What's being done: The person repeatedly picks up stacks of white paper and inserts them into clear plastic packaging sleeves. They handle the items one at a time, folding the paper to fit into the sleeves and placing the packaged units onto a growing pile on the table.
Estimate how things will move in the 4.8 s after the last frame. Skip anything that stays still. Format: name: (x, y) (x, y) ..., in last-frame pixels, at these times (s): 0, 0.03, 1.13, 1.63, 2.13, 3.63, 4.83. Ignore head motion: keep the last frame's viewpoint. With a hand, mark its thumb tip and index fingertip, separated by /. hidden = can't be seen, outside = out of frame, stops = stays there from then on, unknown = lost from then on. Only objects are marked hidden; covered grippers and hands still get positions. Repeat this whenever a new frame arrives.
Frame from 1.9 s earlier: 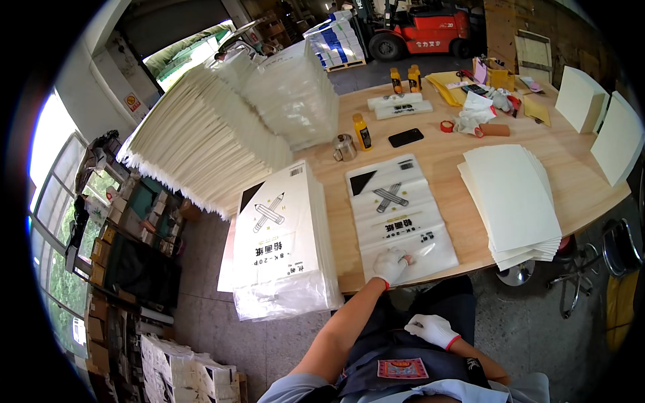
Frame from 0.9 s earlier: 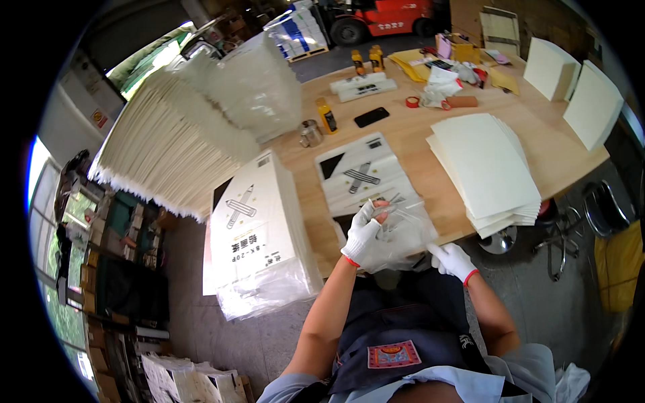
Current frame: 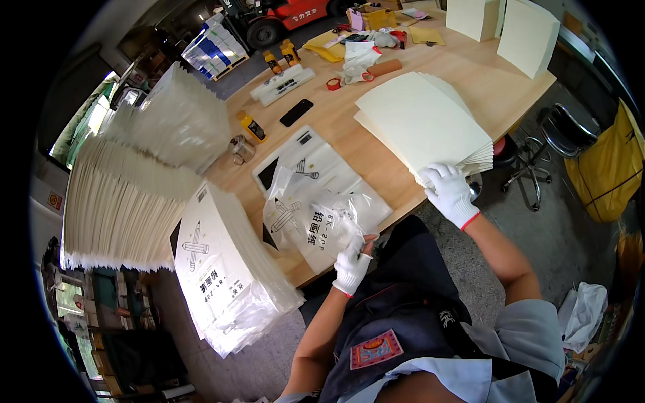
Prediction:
clear printed plastic sleeve: (316, 220) (317, 219) (328, 229) (281, 216) (319, 187) (347, 251) (327, 227)
stack of white paper: (421, 123) (423, 122) (404, 183) (345, 219) (350, 225) (345, 248) (325, 223)
left hand: (370, 245)/(371, 238) (371, 244)/(374, 237) (419, 257)/(404, 218) (281, 220)/(271, 194) (371, 271)/(374, 265) (342, 319)/(338, 323) (370, 279)/(361, 271)
right hand: (427, 188)/(425, 179) (431, 183)/(429, 173) (410, 215)/(408, 208) (400, 237)/(405, 225) (370, 224)/(366, 221) (417, 304)/(421, 298) (376, 241)/(371, 239)

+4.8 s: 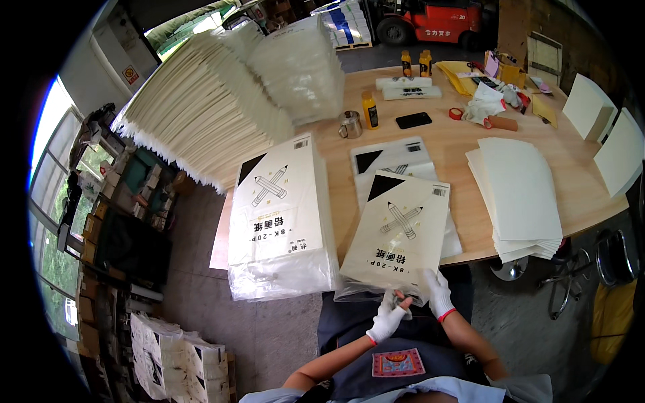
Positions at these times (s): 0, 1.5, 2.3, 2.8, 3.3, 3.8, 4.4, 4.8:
clear printed plastic sleeve: (397, 236) (405, 244) (278, 213) stops
stack of white paper: (397, 232) (404, 236) (277, 203) stops
clear printed plastic sleeve: (395, 163) (395, 163) (395, 163) (395, 163) (415, 203) (411, 202) (413, 205) (413, 221)
left hand: (410, 300)/(404, 290) (374, 279)/(372, 266) (238, 264)/(234, 251) (362, 289)/(364, 288) (412, 254)/(406, 249) (404, 243)/(401, 243) (400, 212)/(400, 207) (438, 235)/(441, 231)
right hand: (428, 270)/(423, 266) (441, 278)/(433, 273) (314, 234)/(331, 225) (394, 317)/(392, 310) (410, 312)/(409, 307) (412, 306)/(409, 302) (430, 245)/(433, 248) (443, 256)/(439, 255)

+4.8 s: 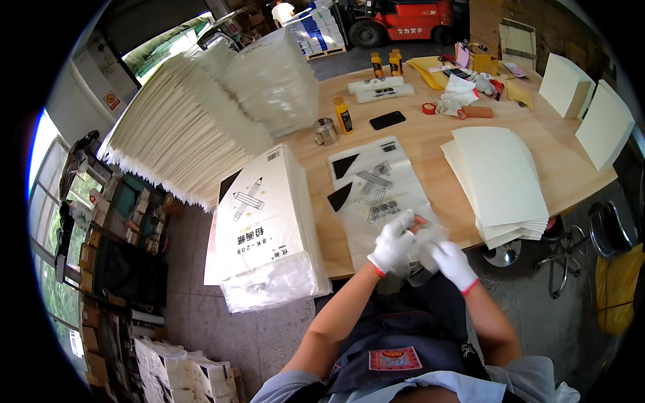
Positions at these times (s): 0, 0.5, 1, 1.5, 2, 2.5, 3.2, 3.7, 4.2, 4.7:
clear printed plastic sleeve: (383, 217) (415, 231) (383, 212) (394, 209) (369, 211) (376, 223) (384, 217) (385, 225) (387, 247) (391, 248)
stack of white paper: (498, 175) (498, 175) (505, 177) (507, 174) (456, 235) (461, 222) (410, 245) (396, 249) (391, 268) (391, 245)
left hand: (419, 228)/(421, 224) (455, 293)/(465, 286) (412, 255)/(415, 249) (443, 253)/(447, 244) (411, 250)/(414, 242) (407, 240)/(403, 215) (405, 302)/(414, 298) (392, 270)/(398, 269) (352, 306)/(346, 305) (358, 306)/(349, 310)
right hand: (427, 249)/(424, 248) (421, 257)/(413, 254) (487, 229)/(489, 218) (494, 218)/(494, 212) (490, 253)/(486, 248) (468, 261)/(477, 264) (435, 244)/(428, 247) (407, 288)/(411, 276) (438, 288)/(446, 291) (433, 307)/(441, 309)

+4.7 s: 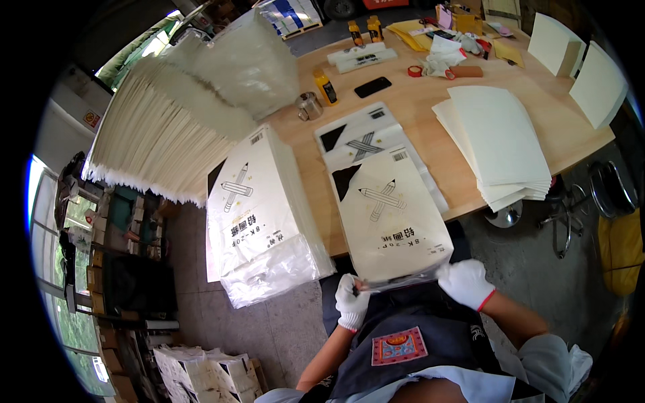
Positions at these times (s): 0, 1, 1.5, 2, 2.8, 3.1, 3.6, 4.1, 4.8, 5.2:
clear printed plastic sleeve: (392, 220) (375, 214) (388, 215) (374, 206) (256, 212) stops
stack of white paper: (392, 217) (375, 204) (387, 206) (372, 197) (252, 203) stops
clear printed plastic sleeve: (363, 141) (363, 141) (363, 141) (363, 141) (363, 141) (363, 141) (363, 141) (387, 169) (412, 175) (467, 199)
left hand: (365, 284)/(356, 289) (415, 271)/(408, 262) (341, 292)/(347, 288) (359, 252)/(354, 254) (218, 271)/(212, 265) (226, 269)/(217, 263) (373, 264)/(371, 256) (388, 208)/(386, 210) (380, 168)/(378, 158) (455, 263)/(472, 255)
right hand: (443, 278)/(451, 279) (410, 237)/(411, 235) (442, 273)/(439, 274) (419, 245)/(409, 244) (295, 212)/(302, 183) (280, 245)/(273, 207) (391, 282)/(387, 277) (405, 272)/(400, 265) (418, 208)/(422, 220) (394, 227)/(392, 215)

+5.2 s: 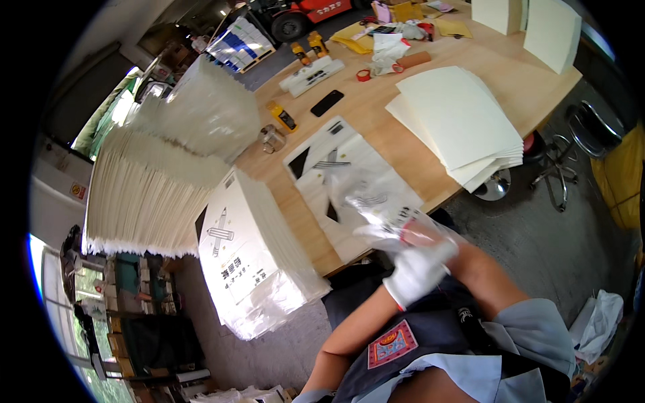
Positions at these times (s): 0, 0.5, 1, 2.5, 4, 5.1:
clear printed plastic sleeve: (383, 210) (349, 200) (352, 199) (346, 192) (368, 227) (223, 242)
stack of white paper: (458, 116) (458, 115) (448, 171) (378, 221) (366, 220) (217, 229)
left hand: (436, 256)/(451, 244) (394, 222)/(396, 213) (403, 202)/(413, 198) (404, 258)/(419, 240) (361, 299)/(355, 304) (206, 315)/(206, 309)
right hand: (373, 235)/(369, 224) (453, 171)/(453, 163) (432, 235)/(434, 224) (390, 226)/(388, 218) (440, 272)/(450, 269) (299, 234)/(295, 235)

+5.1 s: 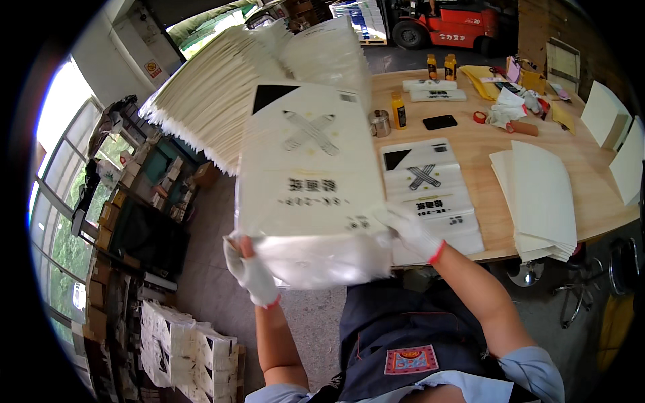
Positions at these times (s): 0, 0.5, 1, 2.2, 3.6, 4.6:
clear printed plastic sleeve: (312, 181) (306, 199) stops
stack of white paper: (312, 166) (306, 188) stops
clear printed plastic sleeve: (430, 194) (430, 194) (430, 194) (463, 191) (496, 202) (514, 200)
left hand: (247, 239)/(250, 234) (257, 250)/(261, 251) (403, 277)/(402, 275) (428, 236)/(425, 236) (426, 214)/(431, 209) (442, 253)/(446, 248)
right hand: (382, 216)/(374, 215) (345, 249)/(343, 240) (420, 304)/(414, 300) (438, 282)/(431, 280) (450, 267)/(454, 257) (472, 249)/(472, 240)

